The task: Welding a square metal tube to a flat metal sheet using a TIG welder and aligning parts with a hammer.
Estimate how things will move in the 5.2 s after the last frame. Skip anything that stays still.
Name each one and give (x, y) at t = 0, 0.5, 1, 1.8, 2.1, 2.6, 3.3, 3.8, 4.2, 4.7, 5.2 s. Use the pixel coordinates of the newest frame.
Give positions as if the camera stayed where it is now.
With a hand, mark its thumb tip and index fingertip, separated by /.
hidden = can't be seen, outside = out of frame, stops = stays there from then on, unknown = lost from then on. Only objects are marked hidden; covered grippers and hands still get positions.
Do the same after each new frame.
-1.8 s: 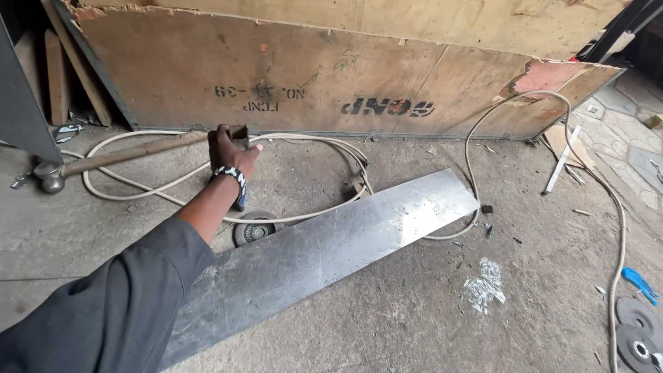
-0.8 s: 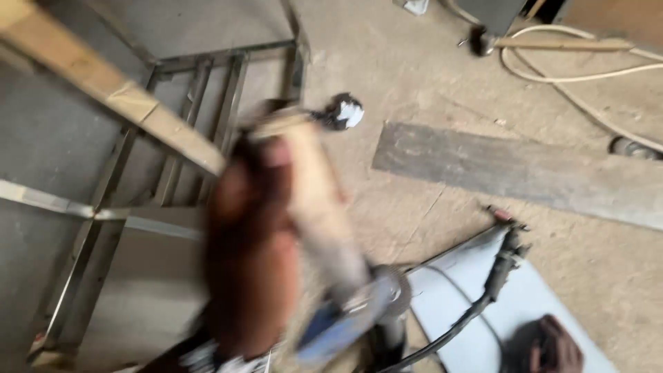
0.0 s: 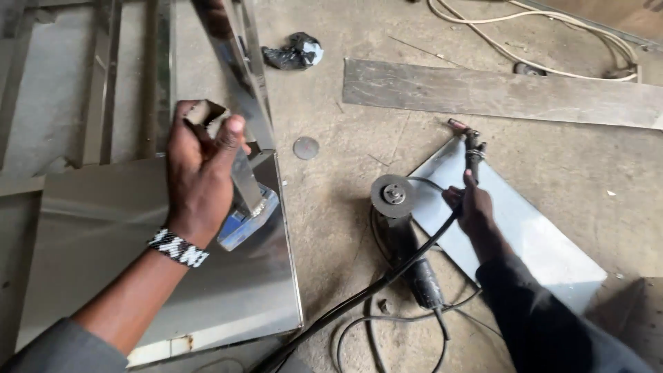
blue-headed hammer with square tube handle: (238, 174) (234, 157) (248, 141) (242, 134) (244, 137) (244, 136) (258, 142) (254, 158) (250, 144) (245, 163) (242, 163)
black TIG welding torch with pink nozzle: (472, 164) (519, 146) (356, 188) (312, 170) (304, 167) (308, 163) (309, 163) (306, 165) (308, 160) (307, 162) (300, 167)
left hand: (236, 118)/(219, 116) (235, 115)/(225, 112) (250, 101)/(223, 94) (254, 106)/(230, 95) (256, 107)/(234, 104) (258, 109)/(238, 103) (267, 108)/(253, 91) (252, 105)/(239, 124) (253, 108)/(227, 80) (255, 130)/(233, 129) (254, 135)/(233, 137)
right hand: (468, 171)/(456, 185) (540, 184)/(495, 148) (350, 197)/(356, 158) (306, 177)/(308, 140) (303, 180)/(300, 141) (307, 173)/(302, 136) (309, 176)/(296, 141) (307, 175)/(304, 136) (304, 167)/(306, 131) (303, 170)/(297, 134) (305, 182)/(285, 142)

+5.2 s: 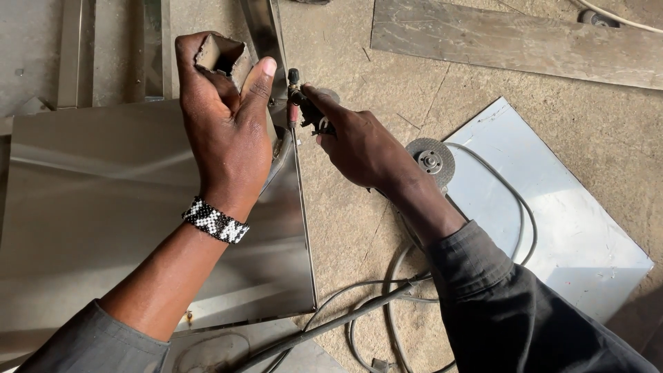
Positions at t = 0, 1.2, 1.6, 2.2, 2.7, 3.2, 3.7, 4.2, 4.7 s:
blue-headed hammer with square tube handle: (249, 104) (257, 102) (251, 105) (208, 193) (191, 191) (203, 184) (215, 179) (222, 203) (244, 220)
black TIG welding torch with pink nozzle: (323, 119) (327, 121) (324, 125) (332, 116) (341, 125) (328, 139) (322, 157) (327, 141) (328, 161)
left hand: (266, 62)/(236, 62) (277, 69)/(244, 65) (276, 80)/(243, 70) (227, 162)/(196, 162) (230, 167)/(197, 163) (243, 169)/(185, 143) (246, 163)/(176, 132) (261, 183)/(221, 172) (285, 206)/(247, 185)
right hand: (329, 139)/(306, 83) (331, 135)/(307, 85) (329, 139)/(308, 84) (331, 136)/(309, 84) (337, 140)/(320, 86) (324, 153)/(304, 104) (341, 173)/(292, 126) (329, 156)/(307, 105) (323, 175)/(306, 122)

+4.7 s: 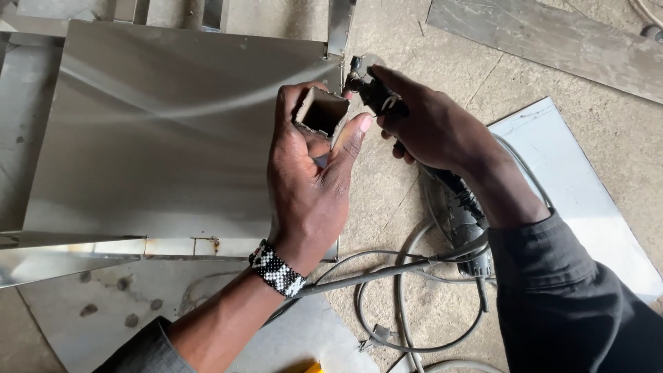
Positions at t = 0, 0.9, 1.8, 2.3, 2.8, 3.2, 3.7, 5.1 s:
blue-headed hammer with square tube handle: (320, 130) (335, 168) (348, 165) (359, 175) (344, 197) (310, 213) (307, 213) (315, 183)
black TIG welding torch with pink nozzle: (390, 106) (390, 150) (387, 152) (385, 174) (381, 166) (389, 166) (382, 190) (384, 220)
left hand: (364, 122)/(331, 94) (389, 143)/(343, 158) (390, 162)/(350, 134) (393, 169)/(356, 141) (384, 187)/(349, 148) (346, 198)/(317, 194) (346, 202)/(313, 185) (355, 184)/(300, 121)
right hand: (384, 118)/(375, 64) (391, 146)/(377, 121) (383, 160)/(376, 108) (388, 177)/(372, 131) (383, 168)/(369, 120) (385, 175)/(376, 122) (383, 200)/(369, 147) (382, 240)/(371, 172)

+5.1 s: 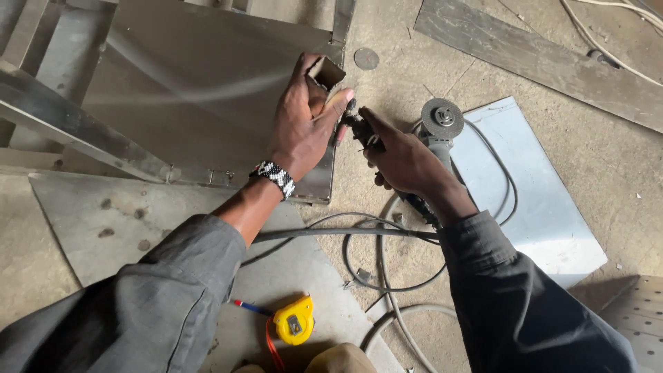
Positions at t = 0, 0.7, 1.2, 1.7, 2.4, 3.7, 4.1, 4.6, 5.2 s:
blue-headed hammer with square tube handle: (323, 95) (326, 96) (321, 117) (328, 128) (322, 125) (293, 133) stops
black TIG welding torch with pink nozzle: (371, 140) (365, 158) (366, 150) (376, 163) (365, 168) (367, 184) (365, 191) stops
left hand: (352, 88)/(315, 52) (356, 91)/(326, 56) (351, 109)/(337, 95) (359, 124)/(345, 106) (343, 116)/(332, 106) (319, 123)/(303, 109) (319, 124)/(303, 112) (321, 128)/(301, 108) (322, 123)/(308, 114)
right hand: (368, 152)/(363, 104) (381, 180)/(357, 116) (367, 158)/(360, 121) (375, 175)/(369, 138) (364, 184)/(360, 142) (362, 198)/(361, 154) (360, 207)/(361, 161) (363, 209)/(351, 169) (357, 208)/(359, 161)

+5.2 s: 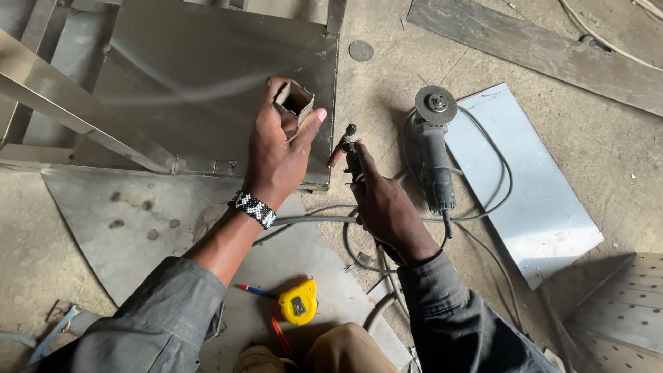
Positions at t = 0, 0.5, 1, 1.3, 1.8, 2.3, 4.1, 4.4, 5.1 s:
blue-headed hammer with square tube handle: (295, 116) (290, 114) (233, 126) (224, 136) (283, 138) (291, 148) (311, 269) (369, 256) (350, 202)
black TIG welding torch with pink nozzle: (357, 174) (358, 170) (356, 172) (352, 174) (348, 181) (333, 208) (301, 84) stops
left hand: (318, 106)/(304, 98) (312, 104)/(298, 94) (258, 115)/(236, 105) (251, 132)/(232, 118) (304, 144)/(297, 128) (306, 154)/(300, 132) (350, 307)/(348, 296) (346, 267)/(349, 255) (283, 166)/(267, 186)
right hand: (354, 189)/(355, 145) (354, 186)/(352, 143) (354, 188)/(352, 143) (356, 189)/(354, 145) (348, 195)/(354, 147) (334, 224)/(351, 180) (327, 264)/(308, 272) (370, 264)/(365, 247) (330, 216)/(353, 225)

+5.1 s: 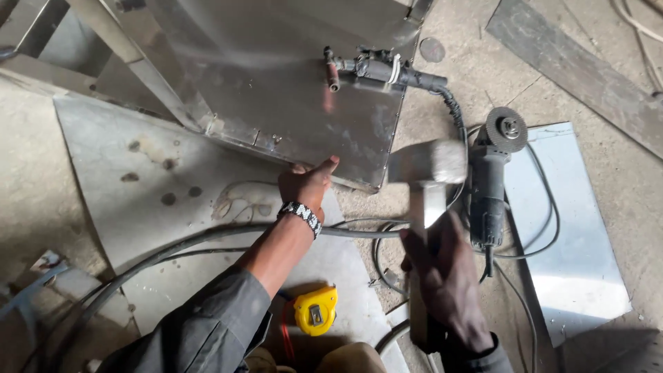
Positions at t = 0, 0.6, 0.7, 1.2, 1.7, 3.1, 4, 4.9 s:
blue-headed hammer with square tube handle: (427, 223) (427, 224) (406, 230) (403, 254) (279, 267) (409, 83) (398, 119) (422, 151)
black TIG welding torch with pink nozzle: (387, 72) (387, 72) (387, 72) (387, 72) (387, 72) (449, 224) (388, 248) (377, 252)
left hand: (335, 157)/(312, 176) (335, 159)/(312, 185) (337, 159)/(308, 184) (336, 162)/(326, 184) (253, 196)/(257, 198) (434, 117)/(416, 80) (414, 149)/(398, 129) (419, 190)/(409, 171)
right hand: (402, 234)/(422, 250) (399, 239)/(419, 248) (391, 243)/(406, 249) (376, 274)/(395, 271) (366, 215)/(347, 224) (423, 255)/(446, 199) (352, 264)/(391, 214) (364, 254)/(410, 213)

